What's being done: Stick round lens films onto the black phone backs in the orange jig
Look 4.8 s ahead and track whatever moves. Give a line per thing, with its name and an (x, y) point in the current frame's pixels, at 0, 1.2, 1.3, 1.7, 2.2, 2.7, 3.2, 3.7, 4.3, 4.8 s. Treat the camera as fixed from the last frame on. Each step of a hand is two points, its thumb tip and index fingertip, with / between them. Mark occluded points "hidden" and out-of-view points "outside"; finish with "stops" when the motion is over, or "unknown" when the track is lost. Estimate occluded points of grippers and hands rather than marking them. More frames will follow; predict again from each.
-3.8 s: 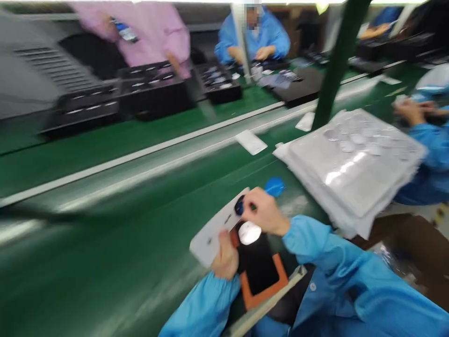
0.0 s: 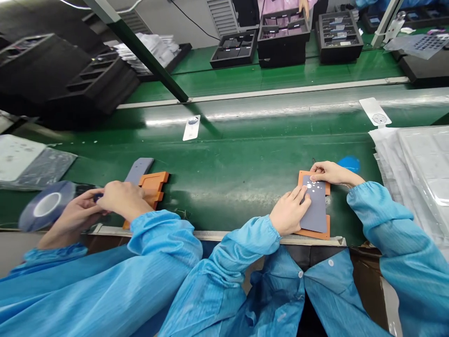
white phone back cover: (314, 204) (294, 168) (296, 168) (309, 169) (304, 182) (306, 187) (287, 191) (287, 199) stops
left hand: (298, 217)/(308, 198) (303, 167)/(307, 170) (307, 171)/(312, 175) (312, 181)/(302, 168) (312, 183)/(316, 178) (315, 193)/(312, 187) (302, 176)/(291, 175) (303, 183)/(291, 178) stops
right hand: (310, 179)/(312, 177) (313, 176)/(312, 177) (315, 176)/(312, 176) (320, 175)/(315, 176) (312, 182)/(311, 181) (314, 186)/(313, 189) (319, 165)/(322, 166) (324, 160)/(326, 162) stops

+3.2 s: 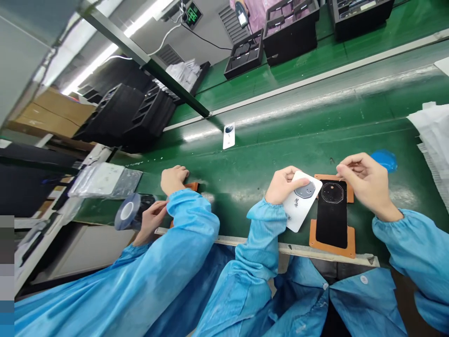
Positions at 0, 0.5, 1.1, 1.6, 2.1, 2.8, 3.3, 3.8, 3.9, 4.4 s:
white phone back cover: (300, 199) (302, 206) (302, 206) (306, 208) (304, 209) (385, 180) (385, 181) (397, 177) (397, 178) (398, 181)
left hand: (315, 183)/(305, 181) (320, 188)/(307, 182) (320, 188)/(310, 178) (323, 189)/(310, 181) (316, 188)/(309, 180) (405, 189)/(403, 183) (404, 191)/(398, 184) (395, 183)/(396, 177) (393, 181)/(393, 178) (388, 181)/(394, 177)
right hand: (336, 169)/(340, 169) (343, 161)/(346, 163) (343, 163)/(345, 165) (344, 161)/(346, 164) (340, 164)/(341, 167) (371, 180)/(359, 178) (371, 178)/(359, 175) (373, 182)/(361, 176) (372, 182)/(363, 176) (372, 183)/(364, 183)

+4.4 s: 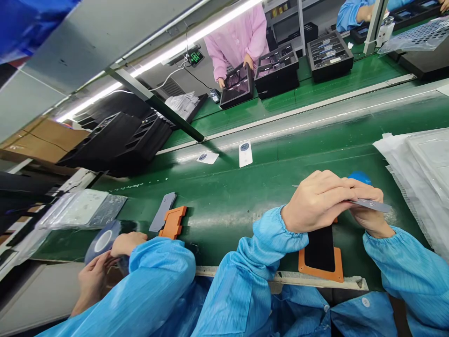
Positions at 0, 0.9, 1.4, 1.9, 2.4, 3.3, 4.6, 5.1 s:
white phone back cover: (363, 203) (297, 202) (294, 216) (293, 216) (319, 195) (325, 194) (293, 213) (292, 212)
round shiny lens film: hidden (307, 200) (304, 210) (304, 210) hidden hidden (301, 209) (300, 209)
left hand: (355, 203)/(360, 200) (307, 198)/(299, 192) (307, 209)/(296, 204) (306, 209)/(297, 205) (319, 198)/(313, 196) (324, 194)/(321, 193) (307, 203)/(295, 202) (308, 203)/(294, 201)
right hand: (344, 205)/(339, 205) (333, 185)/(334, 184) (330, 189)/(330, 191) (327, 188)/(329, 191) (322, 200)/(317, 196) (326, 198)/(322, 196) (325, 187)/(325, 189) (322, 187)/(323, 190)

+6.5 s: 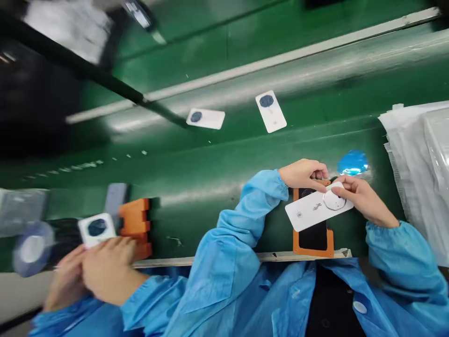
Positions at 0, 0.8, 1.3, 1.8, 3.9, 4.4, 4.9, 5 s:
white phone back cover: (319, 207) (332, 212) (330, 210) (314, 200) (381, 76) stops
white phone back cover: (271, 111) (271, 111) (271, 111) (271, 111) (283, 122) (294, 125) (297, 133) (293, 132)
round shiny lens film: (335, 198) (328, 198) (331, 199) (326, 189) hidden (389, 90) stops
left hand: (326, 191)/(324, 182) (324, 193)/(329, 182) (325, 194)/(330, 180) (329, 197)/(327, 181) (297, 127)/(294, 100) (300, 128)/(300, 126) (305, 139)/(300, 136) (301, 137)/(301, 133)
right hand: (330, 186)/(332, 187) (322, 193)/(336, 186) (328, 195)/(337, 191) (325, 196)/(332, 188) (306, 115)/(312, 117) outside outside outside

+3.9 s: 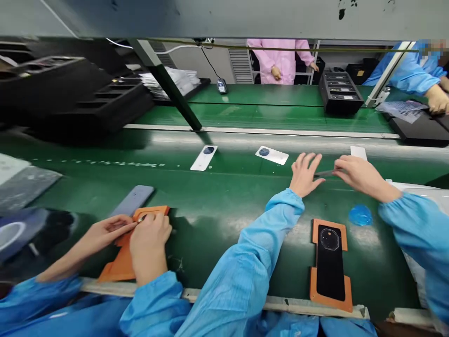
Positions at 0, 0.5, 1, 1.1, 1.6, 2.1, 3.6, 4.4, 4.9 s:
white phone back cover: (326, 173) (321, 176) (324, 182) (322, 181) (323, 183) (322, 180) (365, 204) (349, 260) (346, 259)
round shiny lens film: hidden hidden hidden hidden (366, 243) (329, 237) (339, 241) hidden hidden
left hand: (320, 178)/(321, 161) (322, 179)/(320, 178) (325, 188)/(322, 184) (323, 186)/(323, 183) (327, 186)/(320, 183) (324, 177)/(324, 184) (359, 210)/(361, 202) (328, 259)/(341, 247) (328, 261)/(335, 251)
right hand: (331, 172)/(334, 174) outside outside outside (374, 246)/(367, 243) (339, 252)/(323, 240) (364, 203)/(361, 205) (358, 263)/(346, 250) (356, 264)/(345, 254)

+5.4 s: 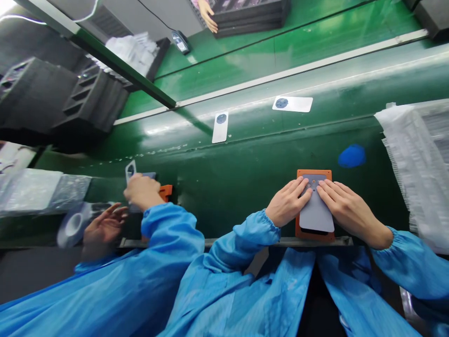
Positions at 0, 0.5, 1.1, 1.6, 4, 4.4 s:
white phone back cover: (316, 203) (315, 205) (375, 197) (368, 199) hidden hidden
white phone back cover: (293, 104) (293, 104) (293, 104) (293, 104) (290, 134) (303, 141)
left hand: (305, 201)/(311, 190) (300, 212)/(310, 199) (334, 208)/(330, 199) (334, 203)/(326, 202) (292, 137)/(288, 138) (301, 148)/(293, 144)
right hand: (328, 200)/(318, 189) (327, 211)/(318, 194) (367, 201)/(362, 192) (363, 200)/(357, 190) outside outside

